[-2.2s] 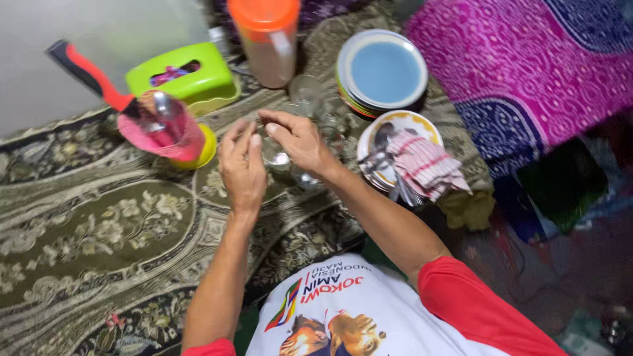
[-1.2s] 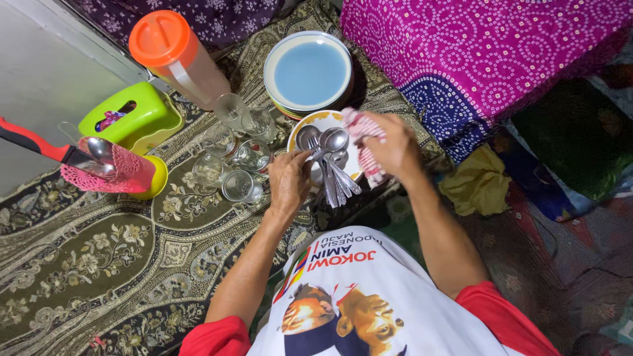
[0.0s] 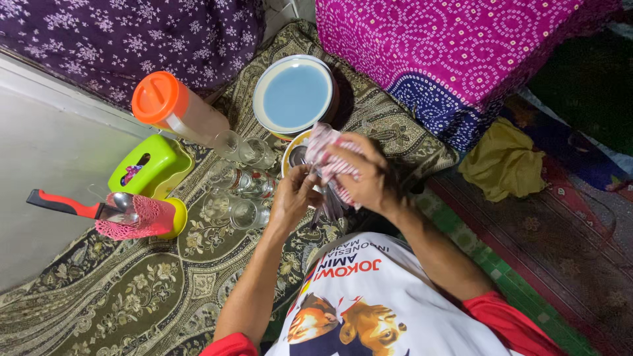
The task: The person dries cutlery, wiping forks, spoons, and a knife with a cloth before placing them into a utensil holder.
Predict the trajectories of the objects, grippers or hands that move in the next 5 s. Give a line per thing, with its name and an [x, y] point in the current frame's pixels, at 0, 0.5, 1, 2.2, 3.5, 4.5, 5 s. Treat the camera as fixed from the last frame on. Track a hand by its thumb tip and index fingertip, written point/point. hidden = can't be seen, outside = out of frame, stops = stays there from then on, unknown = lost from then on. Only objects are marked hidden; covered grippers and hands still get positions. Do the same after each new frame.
red and white checked cloth: [328, 156] [341, 131] [336, 138] [318, 179] [338, 175] [339, 195] [305, 185]
metal spoon: [315, 180] [323, 170] [322, 177] hidden [316, 207] [301, 200] [302, 205]
left hand: [312, 177]/[314, 178] [319, 187]/[326, 174] [316, 193]/[326, 178] [310, 209]/[315, 191] [308, 230]/[316, 213] [305, 224]/[300, 205] [302, 218]/[310, 201]
right hand: [340, 173]/[333, 149] [345, 139]/[346, 120] [345, 154]/[340, 128] [327, 196]/[318, 172] [343, 177]/[342, 152] [348, 172]/[346, 153] [320, 197]/[304, 176]

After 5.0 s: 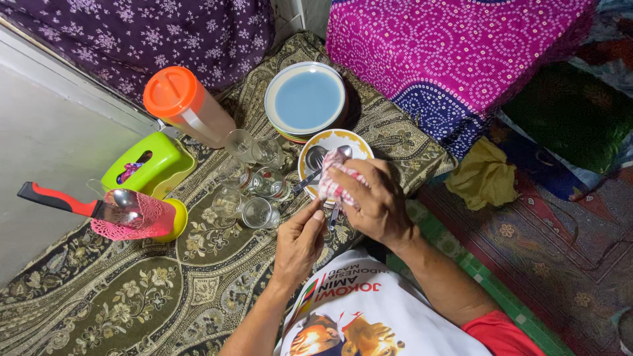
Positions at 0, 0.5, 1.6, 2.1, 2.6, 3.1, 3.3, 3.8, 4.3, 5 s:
red and white checked cloth: [337, 180] [334, 181] [337, 189] [355, 163] [327, 194] [310, 216] [317, 199] [324, 193] [340, 174] [366, 174]
metal spoon: [320, 204] [318, 205] [326, 200] [327, 189] [322, 175] [313, 166] [322, 174] [324, 178] [323, 201] [323, 190]
left hand: [321, 216]/[328, 200] [318, 211]/[327, 200] [325, 213]/[333, 198] [322, 209]/[329, 191] [320, 199]/[327, 183] [265, 183]/[314, 165] [271, 187]/[322, 175] [294, 194]/[328, 185] [329, 226]/[329, 186] [320, 204]/[327, 193]
right hand: [345, 194]/[334, 171] [335, 201]/[324, 176] [334, 194]/[330, 172] [353, 166]/[353, 145] [326, 203]/[318, 177] [313, 224]/[300, 206] [320, 207]/[312, 188] [327, 201]/[317, 177] [341, 181]/[332, 157] [371, 166]/[367, 148]

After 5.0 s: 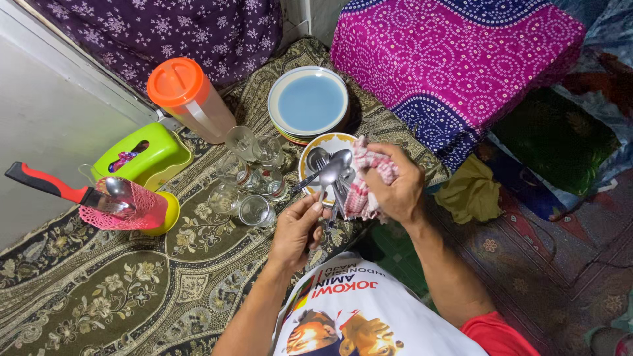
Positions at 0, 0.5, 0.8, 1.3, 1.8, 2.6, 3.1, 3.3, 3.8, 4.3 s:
red and white checked cloth: [367, 178] [348, 180] [343, 179] [342, 181] [337, 186] [323, 191] [319, 194] [312, 216] [321, 183] [319, 223]
metal spoon: [323, 192] [329, 198] [329, 197] [331, 201] [321, 196] [313, 166] [306, 162] [293, 163] [308, 164] [264, 160]
left hand: [319, 205]/[327, 195] [324, 216]/[331, 197] [324, 218]/[328, 198] [326, 220]/[330, 201] [321, 206]/[325, 189] [307, 198]/[319, 174] [286, 185]/[315, 163] [289, 175]/[294, 153] [290, 184]/[325, 165] [272, 161]/[272, 142]
right hand: [372, 170]/[369, 153] [351, 176]/[351, 155] [346, 181]/[343, 155] [344, 184]/[335, 161] [338, 192]/[339, 168] [326, 200]/[318, 180] [321, 204]/[316, 181] [314, 220]/[308, 202] [326, 194]/[321, 170] [322, 229]/[309, 214]

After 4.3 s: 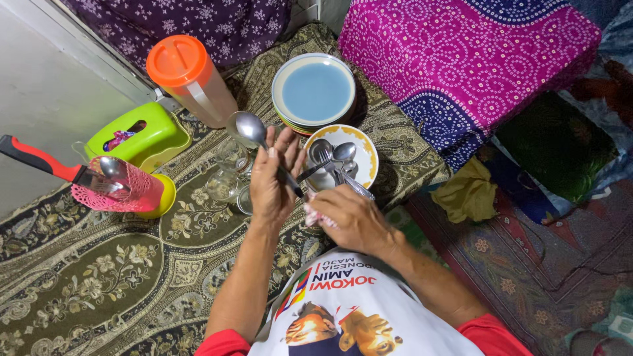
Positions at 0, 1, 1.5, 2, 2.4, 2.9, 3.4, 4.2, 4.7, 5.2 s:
red and white checked cloth: [316, 215] [352, 158] [352, 158] [352, 158] [352, 158] [352, 158] [352, 158] [366, 166] [369, 161] [406, 162]
metal spoon: [265, 146] [232, 180] [91, 164] [93, 166] [113, 168] stops
left hand: [274, 147]/[275, 128] [232, 193]/[235, 184] [80, 186]/[69, 173] [84, 180]/[83, 176] [118, 182]/[120, 181] [114, 185]/[107, 177] [276, 167]/[274, 156] [328, 157]/[319, 143] [338, 127]/[332, 114] [323, 163]/[325, 157]
right hand: [320, 220]/[309, 204] [236, 181]/[228, 176] [98, 174]/[87, 161] [93, 173]/[84, 161] [120, 168]/[120, 157] [154, 162]/[153, 148] [281, 153]/[276, 140] [363, 152]/[354, 141] [369, 145]/[364, 129] [405, 142]/[403, 131]

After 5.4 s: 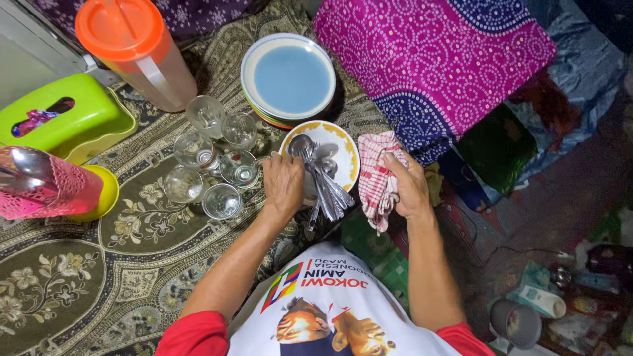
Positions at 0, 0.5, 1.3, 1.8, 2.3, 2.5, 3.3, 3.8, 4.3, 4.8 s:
red and white checked cloth: [379, 176] [318, 174] [351, 129] [360, 142] [339, 155] [326, 176] [331, 161] [346, 168] [335, 157] [327, 160]
metal spoon: hidden [325, 148] [323, 172] [315, 169] [330, 183] [329, 185] [324, 190] [309, 165] [319, 184] [319, 187]
left hand: [295, 172]/[297, 164] [315, 185]/[322, 181] [316, 191]/[319, 174] [316, 191]/[313, 176] [328, 211]/[329, 189] [321, 210]/[327, 200] [317, 213]/[324, 191] [299, 184]/[312, 182] [308, 183]/[306, 207] [308, 186]/[307, 208]
right hand: [387, 157]/[380, 146] [330, 195]/[323, 171] [359, 142]/[362, 120] [375, 156]/[374, 126] [350, 169]/[346, 138] [334, 202]/[328, 178] [334, 169]/[333, 138] [355, 170]/[358, 142] [345, 176]/[343, 147] [343, 184]/[327, 161]

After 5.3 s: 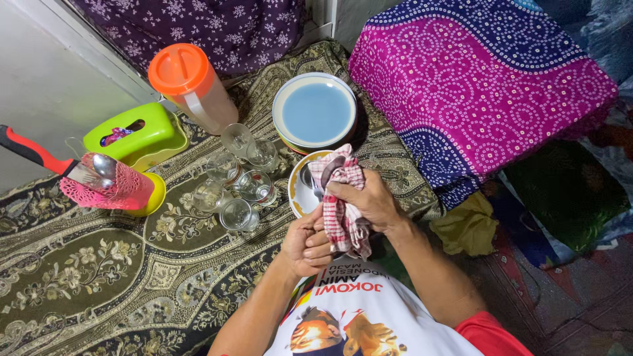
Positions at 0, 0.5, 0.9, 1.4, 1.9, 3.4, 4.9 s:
red and white checked cloth: [342, 200] [342, 212] [343, 216] [346, 229] [346, 234] [378, 195] [342, 214]
metal spoon: [327, 180] [321, 191] [317, 190] [316, 181] [301, 161] [347, 202] [320, 203]
left hand: [318, 201]/[315, 226] [327, 192]/[319, 185] [307, 181]/[304, 171] [303, 162]/[298, 155] [306, 163]/[311, 168] [353, 221]/[353, 213] [315, 201]/[315, 214]
right hand: [334, 187]/[330, 186] [327, 197]/[324, 187] [331, 205]/[329, 189] [327, 216]/[321, 198] [327, 221]/[319, 214] [385, 198]/[384, 174] [341, 217]/[340, 196]

